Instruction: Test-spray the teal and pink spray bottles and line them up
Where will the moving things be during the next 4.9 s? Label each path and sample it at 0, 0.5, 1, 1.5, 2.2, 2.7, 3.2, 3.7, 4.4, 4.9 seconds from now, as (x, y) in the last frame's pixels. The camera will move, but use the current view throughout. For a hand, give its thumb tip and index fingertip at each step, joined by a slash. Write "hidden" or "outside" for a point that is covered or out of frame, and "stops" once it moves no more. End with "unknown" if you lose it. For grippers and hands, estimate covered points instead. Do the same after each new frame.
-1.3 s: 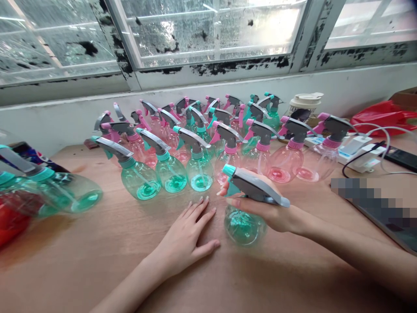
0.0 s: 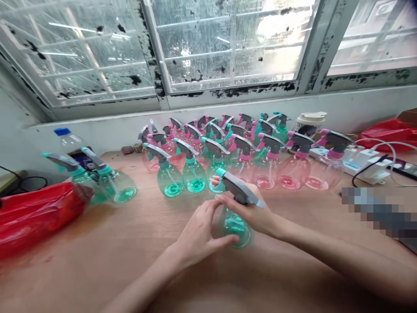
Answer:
teal spray bottle: (236, 216) (165, 240) (140, 195) (142, 177) stops
teal spray bottle: (168, 175) (168, 175) (168, 175) (168, 179) (170, 198) (210, 220) (249, 212) (261, 210) (259, 207) (258, 206)
left hand: (239, 240)/(230, 199) (172, 251)/(166, 225) (144, 201)/(132, 190) (144, 186)/(133, 181) (140, 198)/(136, 191) (212, 245)/(206, 208) (255, 237)/(246, 200) (252, 248)/(244, 206) (245, 242)/(239, 207) (242, 241)/(238, 208)
right hand: (218, 199)/(215, 188) (134, 257)/(138, 214) (154, 170)/(161, 162) (153, 157)/(164, 158) (155, 173)/(165, 176) (196, 199)/(211, 201) (259, 223)/(241, 178) (255, 193)/(242, 182) (246, 184)/(257, 191) (249, 187)/(238, 181)

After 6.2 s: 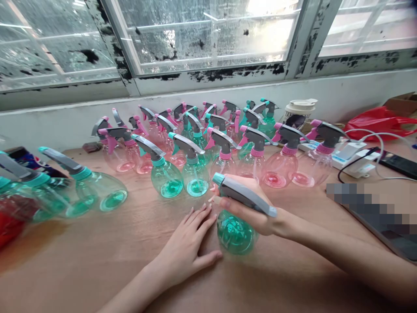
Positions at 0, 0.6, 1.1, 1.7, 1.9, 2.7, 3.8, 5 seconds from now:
right hand: (218, 203)/(228, 207) (221, 205)/(215, 200) (222, 204)/(213, 192) (223, 205)/(215, 199) (222, 204)/(221, 202) (223, 204)/(215, 193) (224, 202)/(216, 197) (224, 203)/(220, 195)

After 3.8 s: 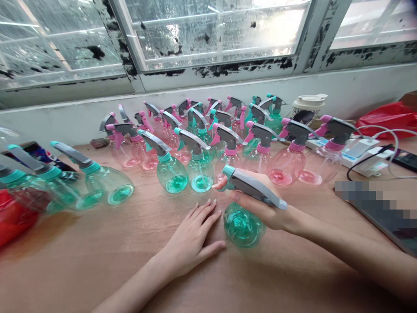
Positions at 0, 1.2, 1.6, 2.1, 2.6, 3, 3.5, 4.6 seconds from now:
teal spray bottle: (244, 214) (245, 214) (245, 214) (246, 214) (246, 214) (246, 217) (201, 235) (138, 182)
left hand: (225, 245)/(223, 212) (225, 245)/(222, 212) (224, 245)/(222, 213) (224, 244)/(221, 213) (223, 249)/(224, 212) (225, 251)/(224, 212) (205, 257)/(191, 217) (141, 193)/(126, 180)
right hand: (230, 196)/(222, 191) (230, 197)/(226, 189) (230, 197)/(220, 185) (231, 194)/(230, 197) (229, 199)/(219, 183) (229, 198)/(219, 181) (163, 222)/(167, 194) (145, 155)/(162, 148)

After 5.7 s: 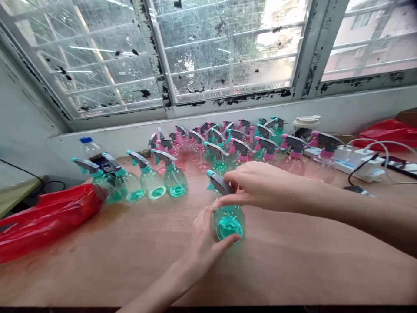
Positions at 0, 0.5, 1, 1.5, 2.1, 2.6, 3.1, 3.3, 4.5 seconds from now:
teal spray bottle: (227, 214) (273, 213) (265, 202) (262, 201) stops
left hand: (236, 232)/(221, 201) (289, 240)/(267, 198) (254, 233)/(245, 200) (253, 241)/(246, 203) (250, 236)/(247, 203) stops
right hand: (222, 205)/(233, 196) (260, 191)/(254, 180) (255, 186)/(243, 174) (248, 184)/(250, 181) (250, 183)/(243, 171) (249, 183)/(240, 176) (252, 185)/(240, 175) (251, 186)/(242, 178) (251, 182)/(246, 182)

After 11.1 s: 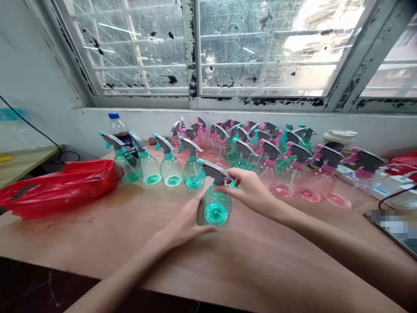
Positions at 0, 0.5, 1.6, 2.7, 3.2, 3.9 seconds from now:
teal spray bottle: (216, 200) (218, 177) (217, 167) stops
teal spray bottle: (243, 160) (243, 160) (240, 167) (272, 217) (294, 219) (299, 202)
left hand: (217, 229)/(211, 189) (215, 228)/(211, 197) (213, 225)/(211, 198) (274, 251)/(261, 200) (302, 253)/(282, 204) (255, 210)/(255, 193)
right hand: (215, 187)/(220, 185) (218, 167)/(225, 162) (241, 141)/(247, 136) (282, 196)/(291, 200) (295, 209)/(286, 182) (297, 192)/(291, 181)

